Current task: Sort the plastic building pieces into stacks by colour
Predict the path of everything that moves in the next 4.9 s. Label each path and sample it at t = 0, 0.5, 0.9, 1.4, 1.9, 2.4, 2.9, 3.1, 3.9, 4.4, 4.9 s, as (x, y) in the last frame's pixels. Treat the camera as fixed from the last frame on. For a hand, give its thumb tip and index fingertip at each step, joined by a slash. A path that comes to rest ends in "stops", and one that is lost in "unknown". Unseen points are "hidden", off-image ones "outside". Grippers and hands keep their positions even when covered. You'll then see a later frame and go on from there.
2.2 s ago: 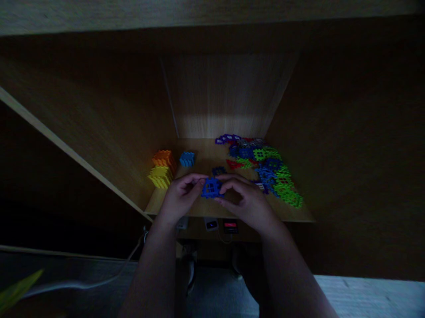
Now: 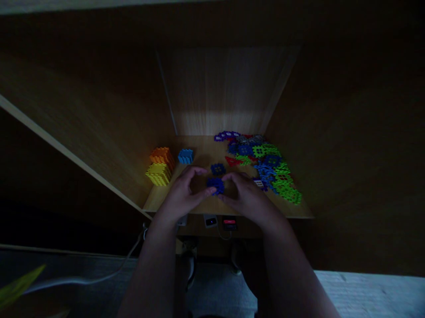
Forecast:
stack of dark blue square pieces: (215, 185) (206, 185) (189, 177) (184, 169) stops
blue square lattice piece: (218, 169) (218, 169) (218, 169) (218, 169) (218, 169) (217, 169) (219, 176) (219, 175) (218, 179) stops
blue square lattice piece: (272, 161) (272, 161) (272, 161) (272, 161) (272, 161) (272, 161) (272, 161) (275, 159) (247, 156) (224, 171) (215, 177)
left hand: (215, 189)/(207, 175) (195, 228)/(184, 229) (194, 227)/(183, 230) (199, 225)/(186, 227) (202, 225)/(189, 227) (211, 205)/(202, 214) (215, 188)/(222, 175) (215, 188)/(220, 180) (209, 183)/(214, 184) (217, 191)/(215, 188) (210, 187)/(212, 178)
right hand: (221, 195)/(222, 183) (211, 195)/(213, 182) (195, 185)/(194, 172) (189, 174)/(190, 162) (190, 172)/(189, 163) (217, 179)/(219, 177) (244, 171)/(243, 166) (259, 168)/(267, 159) (254, 166)/(248, 158) (231, 176)/(226, 173) (222, 184)/(219, 179)

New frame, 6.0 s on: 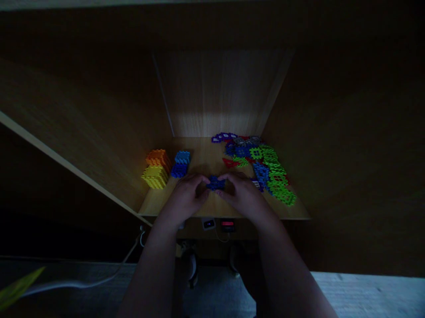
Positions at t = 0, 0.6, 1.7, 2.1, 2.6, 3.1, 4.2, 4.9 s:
blue square lattice piece: hidden hidden hidden hidden (241, 151) (241, 151) (217, 173) (217, 173)
blue square lattice piece: hidden hidden hidden hidden (242, 149) (242, 149) (241, 164) (231, 172)
left hand: (207, 190)/(211, 185) (207, 190)/(209, 184) (205, 189)/(208, 187) (205, 189)/(208, 188) (205, 189)/(208, 188) (205, 189)/(209, 188) (203, 186)/(209, 185) (214, 196)/(214, 182)
right hand: (218, 191)/(218, 182) (220, 188)/(220, 178) (219, 191)/(217, 180) (220, 190)/(217, 181) (224, 180)/(223, 175) (226, 163)/(232, 160) (244, 169)/(249, 160) (234, 175)/(231, 171)

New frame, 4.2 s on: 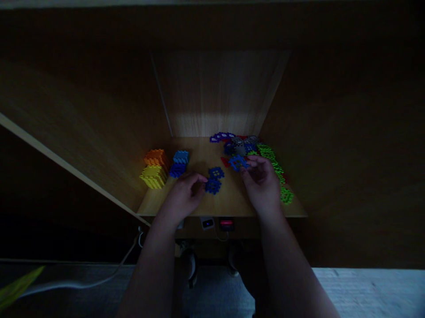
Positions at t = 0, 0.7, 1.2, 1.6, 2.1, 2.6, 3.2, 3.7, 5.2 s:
blue square lattice piece: (239, 163) (230, 171) (227, 176) stops
left hand: (202, 185)/(207, 184) (213, 195)/(213, 181) (214, 196)/(212, 184) (212, 193)/(208, 180) (212, 197)/(210, 184) (203, 197)/(205, 185) (200, 195)/(204, 185) (198, 196)/(202, 189) (197, 191)/(201, 188)
right hand: (242, 168)/(248, 160) (232, 174)/(230, 170) (229, 179)/(223, 177) (222, 181)/(218, 174) (212, 199)/(210, 187) (214, 198)/(210, 189) (214, 197)/(210, 188) (213, 198)/(210, 188) (227, 179)/(229, 171)

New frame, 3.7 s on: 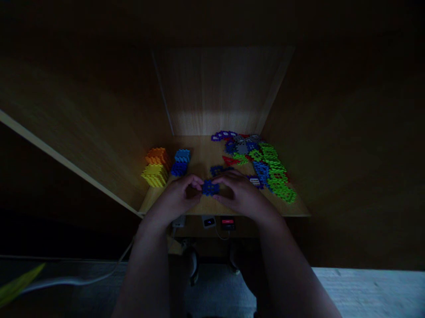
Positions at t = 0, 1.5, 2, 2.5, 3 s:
blue square lattice piece: (229, 170) (229, 174) (226, 169) (212, 174) (210, 180)
left hand: (199, 195)/(203, 187) (198, 190)/(203, 187) (200, 185)/(202, 185) (202, 174)/(202, 174) (206, 179)/(206, 173)
right hand: (214, 196)/(211, 186) (228, 178)/(230, 170) (225, 177)/(228, 171) (221, 187)/(218, 184) (216, 194)/(216, 188)

